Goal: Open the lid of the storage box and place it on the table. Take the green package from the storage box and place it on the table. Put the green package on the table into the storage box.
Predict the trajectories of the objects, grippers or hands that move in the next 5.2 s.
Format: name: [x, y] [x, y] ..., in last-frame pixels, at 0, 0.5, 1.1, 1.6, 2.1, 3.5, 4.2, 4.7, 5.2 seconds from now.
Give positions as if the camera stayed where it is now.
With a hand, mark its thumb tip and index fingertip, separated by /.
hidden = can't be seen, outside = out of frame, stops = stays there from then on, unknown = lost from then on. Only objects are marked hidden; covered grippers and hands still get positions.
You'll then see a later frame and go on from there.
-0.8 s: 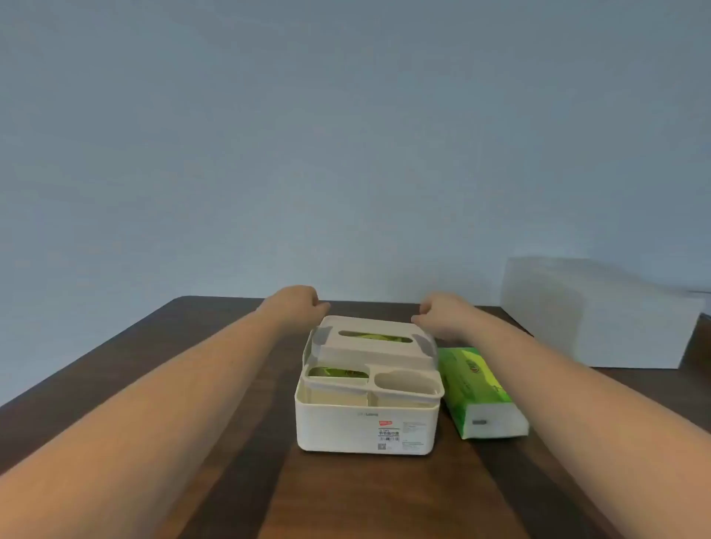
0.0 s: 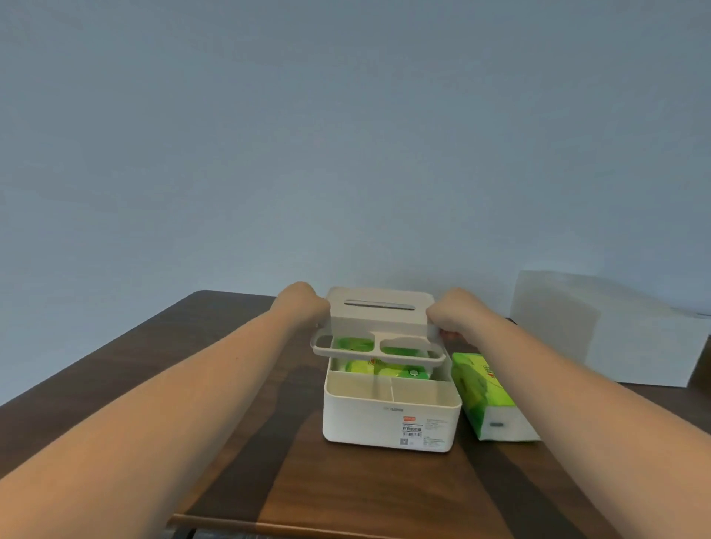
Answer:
white slotted box lid: [379, 323] [261, 320] [233, 357] [239, 352] [239, 352] [239, 352] [239, 352] [239, 352] [230, 363]
flattened green tissue package: [381, 362] [381, 362] [381, 362] [381, 362] [381, 362] [357, 308] [325, 332] stops
full green tissue package: [491, 397] [491, 397] [491, 397] [491, 397] [491, 397] [435, 306] [385, 353] [381, 348] [381, 348]
left hand: [316, 314]/[315, 319] [203, 322]/[203, 322] [181, 355]/[182, 358] [240, 320]/[236, 327] [374, 356]/[363, 328] [315, 305]/[325, 303] [309, 317]/[311, 318] [229, 325]/[221, 323] [206, 340]/[197, 343]
right hand: [435, 330]/[436, 326] [326, 323]/[324, 323] [294, 368]/[294, 368] [319, 311]/[316, 323] [433, 339]/[458, 334] [416, 305]/[425, 260] [374, 368]/[349, 331] [292, 316]/[295, 314] [263, 356]/[284, 350]

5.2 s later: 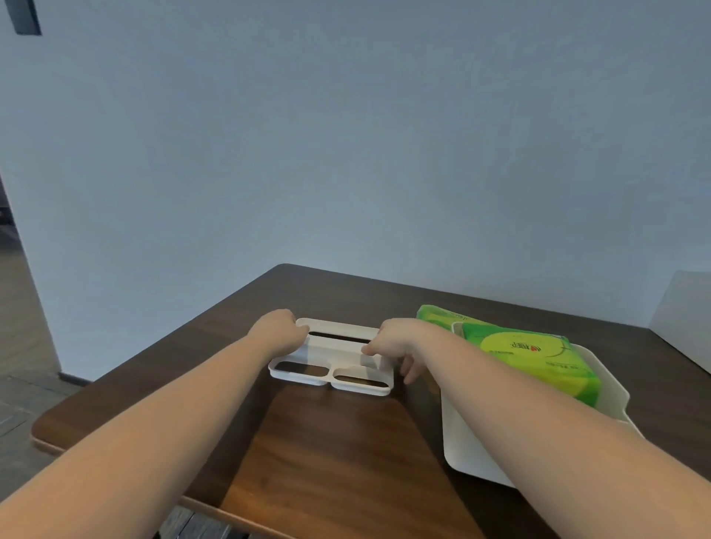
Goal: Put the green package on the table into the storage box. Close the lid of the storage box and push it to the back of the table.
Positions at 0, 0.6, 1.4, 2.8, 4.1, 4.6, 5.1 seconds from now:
white slotted box lid: [334, 355] [397, 300] [572, 379] [578, 398] [589, 403] [679, 379] [671, 323]
white storage box: [489, 439] [489, 439] [489, 439] [520, 440] [518, 432] [608, 421] [632, 366]
full green tissue package: [531, 361] [531, 361] [531, 361] [531, 361] [543, 362] [627, 352] [643, 312]
left hand: [302, 322]/[291, 323] [343, 276]/[333, 266] [458, 336]/[453, 314] [468, 350]/[462, 383] [460, 387]/[454, 404] [548, 371]/[551, 391] [581, 327]/[585, 336]
right hand: [365, 349]/[383, 343] [440, 282]/[445, 289] [609, 370]/[622, 381] [615, 376]/[630, 413] [643, 449]/[627, 446] outside outside

